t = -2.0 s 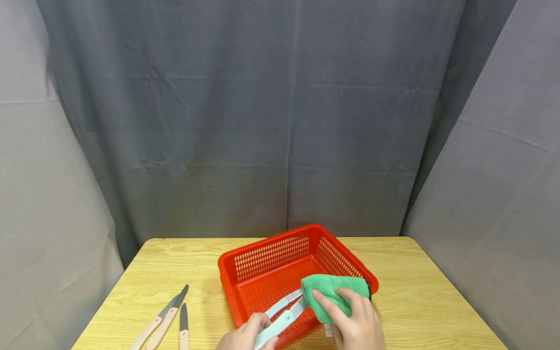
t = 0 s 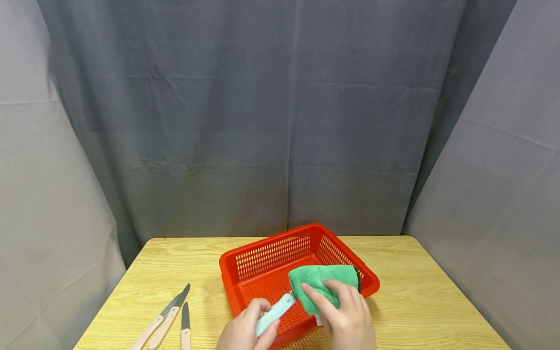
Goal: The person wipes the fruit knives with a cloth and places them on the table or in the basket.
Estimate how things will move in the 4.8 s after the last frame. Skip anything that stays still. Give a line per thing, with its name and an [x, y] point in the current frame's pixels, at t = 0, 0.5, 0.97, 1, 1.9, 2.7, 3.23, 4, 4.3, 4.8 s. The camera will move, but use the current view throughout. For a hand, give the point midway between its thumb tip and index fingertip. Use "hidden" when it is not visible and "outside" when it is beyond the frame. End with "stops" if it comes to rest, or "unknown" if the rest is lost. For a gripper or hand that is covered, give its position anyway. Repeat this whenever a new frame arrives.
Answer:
green cloth: [323, 283] [346, 272] [326, 284] [325, 285] [323, 286] [324, 288] [319, 290] [339, 280] [317, 293] [319, 293]
light-blue-handled fruit knife: [285, 302] [281, 293] [277, 288] [277, 288] [284, 300] [282, 299] [282, 303] [284, 301] [280, 304] [283, 310]
left hand: [283, 311] [279, 304] [275, 301] [275, 301] [281, 311] [278, 309] [280, 311] [280, 311] [279, 310] [283, 313]
right hand: [321, 291] [341, 281] [325, 292] [323, 293] [319, 294] [321, 296] [316, 297] [332, 289] [316, 301] [316, 301]

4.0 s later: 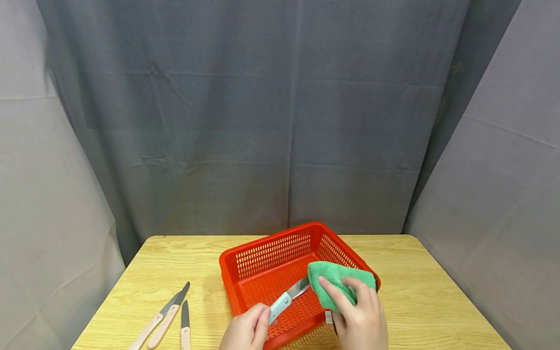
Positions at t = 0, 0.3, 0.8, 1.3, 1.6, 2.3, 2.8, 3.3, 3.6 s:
green cloth: [340, 280] [318, 293] [319, 293] [334, 285] [338, 283] [342, 282] [344, 283] [348, 286] [348, 286]
light-blue-handled fruit knife: [284, 300] [280, 303] [283, 309] [288, 306] [288, 306] [278, 290] [270, 257] [275, 271] [278, 271]
left hand: [280, 310] [279, 309] [283, 313] [285, 315] [285, 315] [275, 300] [268, 267] [281, 272] [284, 273]
right hand: [333, 288] [317, 301] [317, 300] [330, 294] [332, 293] [336, 288] [337, 289] [340, 293] [341, 293]

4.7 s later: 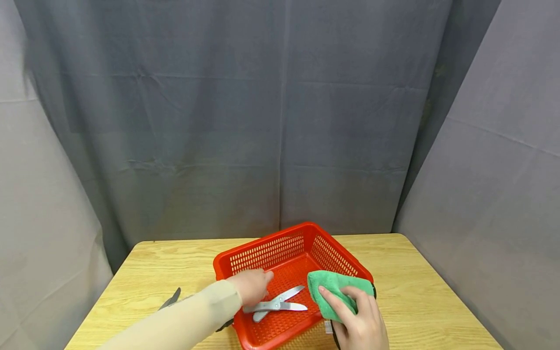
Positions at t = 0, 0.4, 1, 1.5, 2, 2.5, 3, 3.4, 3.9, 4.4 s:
green cloth: [339, 289] [339, 289] [341, 289] [341, 287] [342, 287] [342, 287] [343, 287] [346, 286] [341, 284] [328, 284]
beige-handled fruit knife: hidden hidden [177, 339] [177, 339] [176, 314] [177, 314] [179, 312] [181, 310] [198, 290] [234, 305]
left hand: [275, 287] [275, 280] [232, 268] [199, 318] [196, 335] [196, 336] unknown
right hand: [331, 297] [332, 297] [335, 298] [336, 297] [339, 296] [339, 296] [340, 296] [343, 296] [338, 294] [329, 293]

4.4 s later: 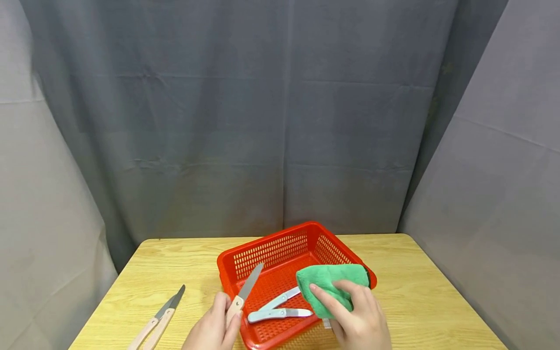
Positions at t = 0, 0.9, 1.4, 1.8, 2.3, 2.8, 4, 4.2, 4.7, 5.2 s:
green cloth: [331, 284] [315, 294] [312, 298] [318, 295] [332, 286] [320, 292] [331, 289] [329, 290] [313, 299] [312, 299]
beige-handled fruit knife: [237, 303] [269, 320] [275, 321] [279, 321] [279, 318] [275, 312] [280, 316] stops
left hand: [246, 306] [275, 319] [282, 320] [283, 321] [281, 321] [278, 315] [283, 319] stops
right hand: [331, 293] [312, 304] [305, 307] [312, 303] [327, 295] [317, 302] [324, 299] [322, 299] [302, 317] [299, 317]

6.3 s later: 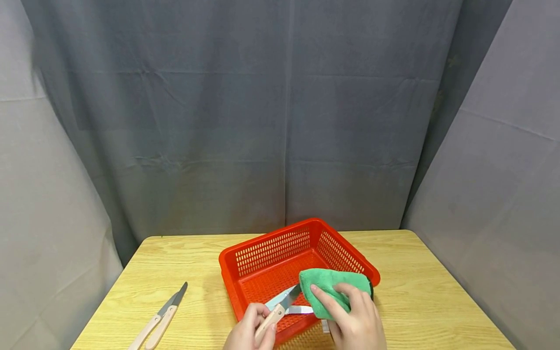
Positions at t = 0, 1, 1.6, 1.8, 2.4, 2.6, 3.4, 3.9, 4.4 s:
green cloth: [333, 288] [324, 292] [334, 287] [333, 287] [334, 286] [322, 289] [328, 285] [339, 278] [316, 294]
beige-handled fruit knife: [277, 312] [278, 313] [270, 301] [268, 294] [275, 297] [279, 299] [282, 306] [279, 304] [276, 309]
left hand: [282, 316] [282, 317] [273, 307] [271, 303] [279, 304] [282, 308] stops
right hand: [327, 295] [320, 299] [328, 293] [328, 295] [327, 297] [318, 300] [321, 295] [330, 287] [301, 314]

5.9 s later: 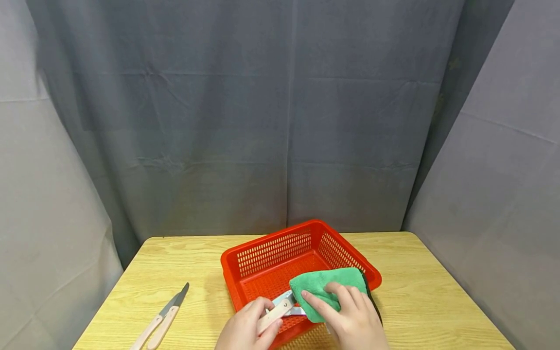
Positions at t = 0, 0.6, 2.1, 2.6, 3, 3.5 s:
green cloth: [326, 288] [332, 287] [346, 283] stops
beige-handled fruit knife: [284, 306] [285, 308] [275, 288] [275, 278] [280, 277] [286, 288]
left hand: [288, 312] [288, 313] [278, 296] [279, 282] [287, 278] [290, 286]
right hand: [320, 299] [324, 298] [339, 294] [338, 295] [338, 294] [335, 290]

